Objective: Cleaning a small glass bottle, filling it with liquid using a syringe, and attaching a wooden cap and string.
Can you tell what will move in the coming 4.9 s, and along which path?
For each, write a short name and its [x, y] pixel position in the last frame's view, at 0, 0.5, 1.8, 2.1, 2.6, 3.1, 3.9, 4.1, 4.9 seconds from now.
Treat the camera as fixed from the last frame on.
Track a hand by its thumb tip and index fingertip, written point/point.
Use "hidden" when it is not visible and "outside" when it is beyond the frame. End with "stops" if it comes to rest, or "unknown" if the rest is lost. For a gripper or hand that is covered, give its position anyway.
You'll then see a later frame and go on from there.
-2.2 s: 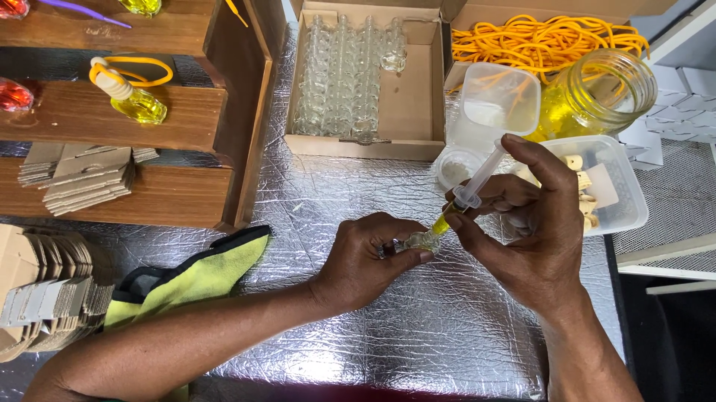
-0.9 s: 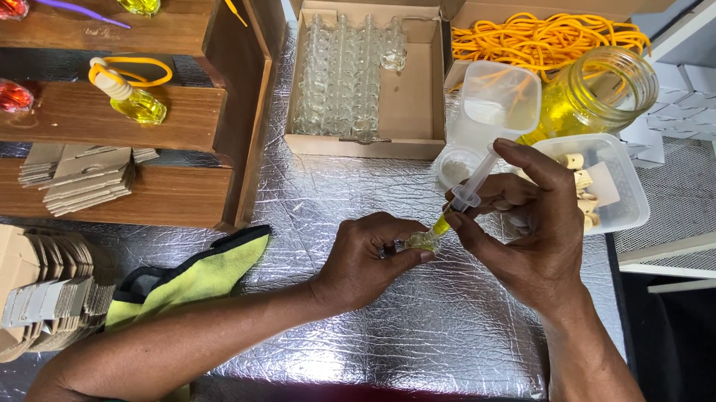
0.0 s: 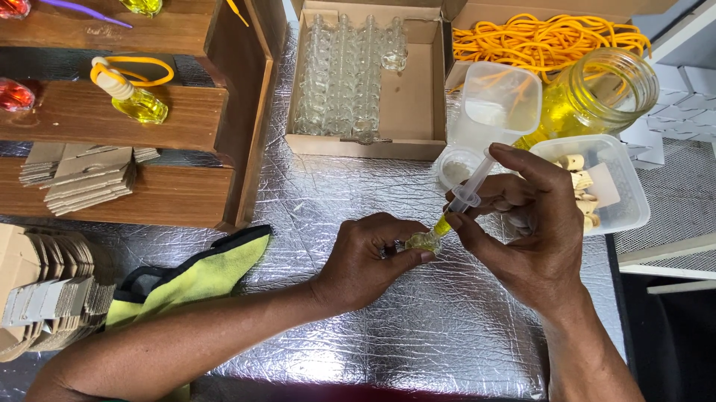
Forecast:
plastic syringe: [464, 197] [463, 197] [463, 198] [462, 197] [461, 197] [459, 204] stops
right hand: [448, 223]/[499, 156] [450, 222]/[497, 157] [449, 217]/[491, 162] [449, 218]/[489, 163] [450, 218]/[487, 164] [450, 220]/[482, 166] [452, 218]/[477, 171] stops

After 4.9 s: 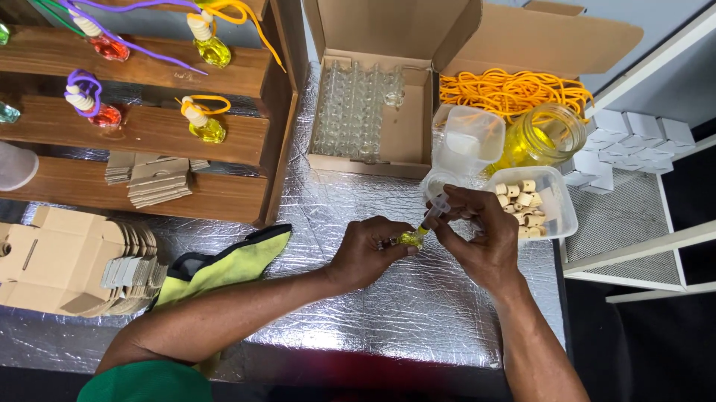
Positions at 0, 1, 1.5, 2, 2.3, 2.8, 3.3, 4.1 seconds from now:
small glass bottle: [411, 239] [408, 241] [408, 238] [408, 227] stops
plastic syringe: [434, 212] [434, 213] [437, 214] [482, 196] [499, 187] [538, 186] [606, 161] [581, 112]
left hand: [413, 248]/[414, 230] [416, 248]/[415, 232] [419, 246]/[418, 231] [413, 237]/[415, 219] [417, 236]/[419, 209] [443, 231]/[456, 209] [524, 246]/[556, 235] [561, 132]/[555, 131]
right hand: [432, 219]/[448, 189] [432, 219]/[445, 198] [434, 218]/[451, 191] [480, 200]/[502, 173] [494, 193]/[528, 169] [539, 187]/[583, 172] [597, 157]/[640, 140] [574, 125]/[588, 109]

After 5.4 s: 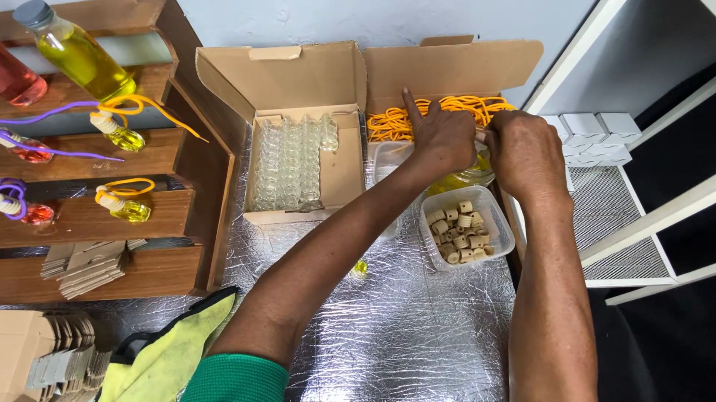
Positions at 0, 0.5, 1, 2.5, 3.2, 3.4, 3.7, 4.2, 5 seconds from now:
plastic syringe: [481, 136] [484, 139] [508, 123] [488, 139] [397, 225] [390, 227] [386, 229] stops
left hand: [468, 144]/[462, 146] [479, 150]/[470, 147] [504, 132]/[493, 139] [351, 283]/[348, 248] [374, 269]/[367, 249] [371, 273]/[369, 258] stops
right hand: [490, 132]/[490, 134] [491, 124]/[498, 129] [522, 98]/[529, 111] [506, 118]/[550, 86] [403, 222]/[418, 190] [395, 226]/[409, 195] [391, 228]/[405, 195] stops

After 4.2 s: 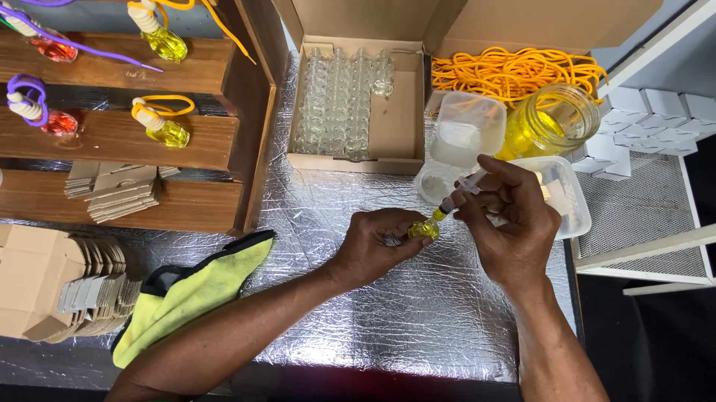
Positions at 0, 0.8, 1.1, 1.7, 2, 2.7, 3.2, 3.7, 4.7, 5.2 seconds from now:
plastic syringe: [459, 194] [458, 197] [463, 195] [456, 198] [454, 200] [451, 202] [451, 204] [451, 203] [448, 203] [527, 139]
right hand: [462, 195]/[485, 162] [463, 195]/[486, 162] [474, 194]/[502, 161] [468, 198]/[492, 166] [462, 198]/[483, 169] [455, 198]/[476, 171] [457, 198]/[473, 174] [455, 196]/[469, 179] [449, 201]/[460, 184] [525, 135]/[546, 114]

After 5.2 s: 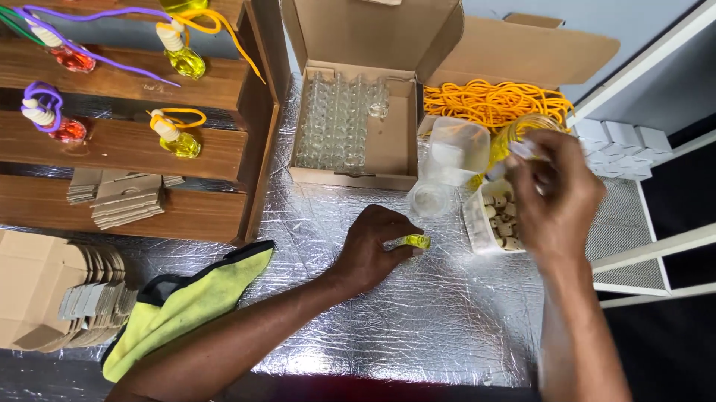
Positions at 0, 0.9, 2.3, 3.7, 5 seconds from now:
small glass bottle: [416, 242] [414, 239] [408, 240] [413, 237] [375, 199]
plastic syringe: [510, 160] [451, 155] stops
left hand: [421, 253]/[422, 233] [413, 249]/[414, 233] [410, 250]/[417, 233] [410, 249]/[417, 224] [379, 208]/[376, 189]
right hand: [510, 155]/[528, 139] [441, 200]/[429, 198] [417, 234]/[411, 232] [516, 218]/[503, 214] [536, 193]/[519, 188]

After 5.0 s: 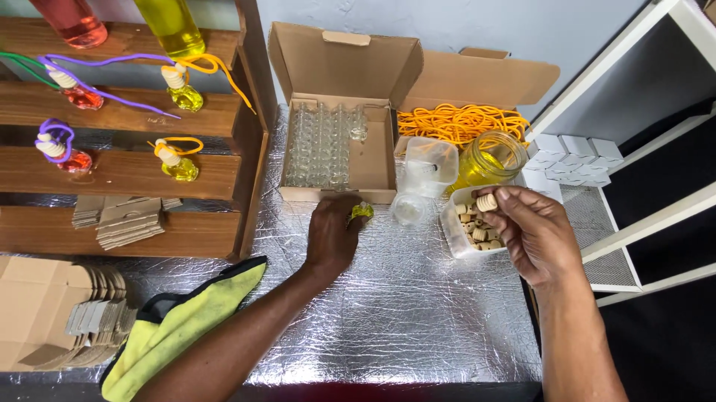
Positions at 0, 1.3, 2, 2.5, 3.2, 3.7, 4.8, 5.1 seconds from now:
wooden cap: [487, 202] [413, 268] [414, 271] [414, 270] [399, 246] [402, 253] [405, 258] [407, 261]
orange string: hidden hidden hidden hidden [500, 294] [448, 295] [444, 282] [440, 277]
left hand: [365, 220]/[362, 203] [414, 275]/[419, 261] [416, 279]/[422, 267] [415, 278]/[419, 267] [402, 252]/[406, 239] [402, 255]/[409, 249] [399, 254]/[412, 255] [402, 256]/[413, 255]
right hand: [499, 196]/[486, 193] [462, 132]/[458, 153] [469, 138]/[449, 141] [455, 124]/[448, 131] [489, 288]/[485, 291] [453, 303]/[450, 284] [427, 274]/[429, 269] [424, 267]/[425, 267]

